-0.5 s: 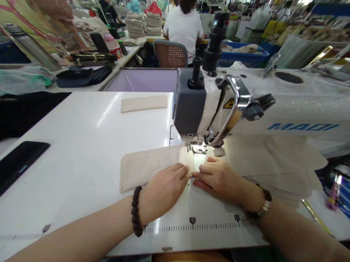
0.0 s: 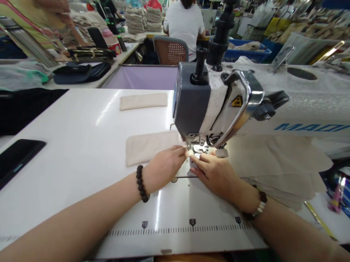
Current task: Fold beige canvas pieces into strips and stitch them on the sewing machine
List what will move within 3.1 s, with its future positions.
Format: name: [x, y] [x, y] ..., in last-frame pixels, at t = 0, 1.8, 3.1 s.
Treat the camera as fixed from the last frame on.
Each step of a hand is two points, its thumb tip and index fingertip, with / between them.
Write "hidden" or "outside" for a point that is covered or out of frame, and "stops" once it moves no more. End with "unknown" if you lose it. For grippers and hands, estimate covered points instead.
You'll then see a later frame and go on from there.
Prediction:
left hand: [185, 162]/[188, 163] [161, 185]/[172, 185] [159, 162]/[162, 157]
right hand: [192, 167]/[191, 161] [260, 180]/[245, 177] [246, 159]/[249, 161]

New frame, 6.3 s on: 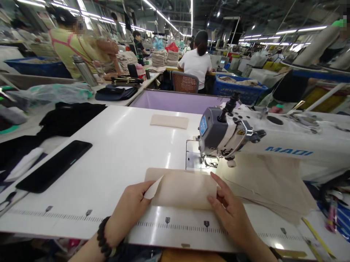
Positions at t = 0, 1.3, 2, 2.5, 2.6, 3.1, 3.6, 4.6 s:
beige canvas piece: [182, 189] [180, 189] [178, 189] [176, 186] stops
left hand: [155, 188]/[162, 185] [150, 186]/[155, 177] [149, 185]/[154, 181] [151, 183]/[154, 179] [152, 182]/[154, 178] [153, 184]/[153, 178] [154, 183]/[153, 179] [181, 186]/[181, 171]
right hand: [211, 195]/[210, 175] [204, 196]/[202, 187] [203, 194]/[200, 185] [202, 189]/[198, 184] [202, 187]/[197, 183] [203, 188]/[196, 183] [202, 190]/[200, 182] [179, 199]/[179, 180]

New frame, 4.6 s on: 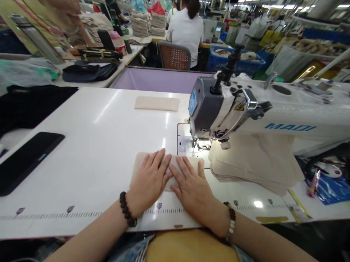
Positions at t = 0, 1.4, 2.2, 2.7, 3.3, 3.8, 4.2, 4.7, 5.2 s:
beige canvas piece: [168, 173] [183, 140] [184, 140] [184, 139] [182, 129] [180, 124] [166, 161] [167, 161] [166, 147]
left hand: [172, 173]/[172, 157] [192, 153]/[192, 145] [192, 152]/[193, 145] [193, 154]/[192, 151] [194, 152]/[192, 155] [192, 148]/[193, 148] [199, 170]/[193, 160] [199, 172]/[197, 174] unknown
right hand: [171, 186]/[169, 167] [204, 161]/[198, 159] [203, 161]/[198, 160] [203, 162]/[198, 161] [204, 157]/[196, 152] [204, 155]/[196, 151] [205, 160]/[199, 158] [207, 171]/[202, 172] [204, 161]/[198, 159]

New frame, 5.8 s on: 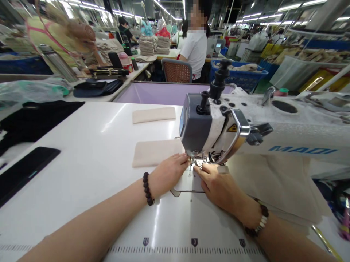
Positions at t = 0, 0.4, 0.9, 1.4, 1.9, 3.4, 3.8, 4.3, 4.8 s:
beige canvas piece: [161, 152] [158, 151] [172, 174] [179, 159] [180, 157] [179, 157] [178, 148] [177, 138] [169, 143]
left hand: [190, 169]/[192, 166] [172, 161]/[178, 153] [145, 161]/[153, 146] [189, 177]/[187, 169] [190, 174]/[190, 167] [189, 185]/[186, 188] [191, 176]/[185, 180] [189, 166]/[189, 167] [188, 170]/[186, 167]
right hand: [204, 177]/[194, 170] [204, 178]/[194, 170] [203, 178]/[195, 171] [202, 184]/[195, 181] [202, 181]/[196, 177] [203, 188]/[197, 188] [202, 182]/[194, 177] [202, 177]/[193, 170] [202, 178]/[194, 172]

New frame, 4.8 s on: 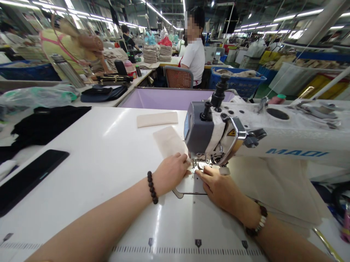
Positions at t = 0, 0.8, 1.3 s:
beige canvas piece: [172, 146] [164, 178] [164, 159]
right hand: [205, 180]/[196, 174] [208, 193]/[201, 193] [205, 181]/[196, 174]

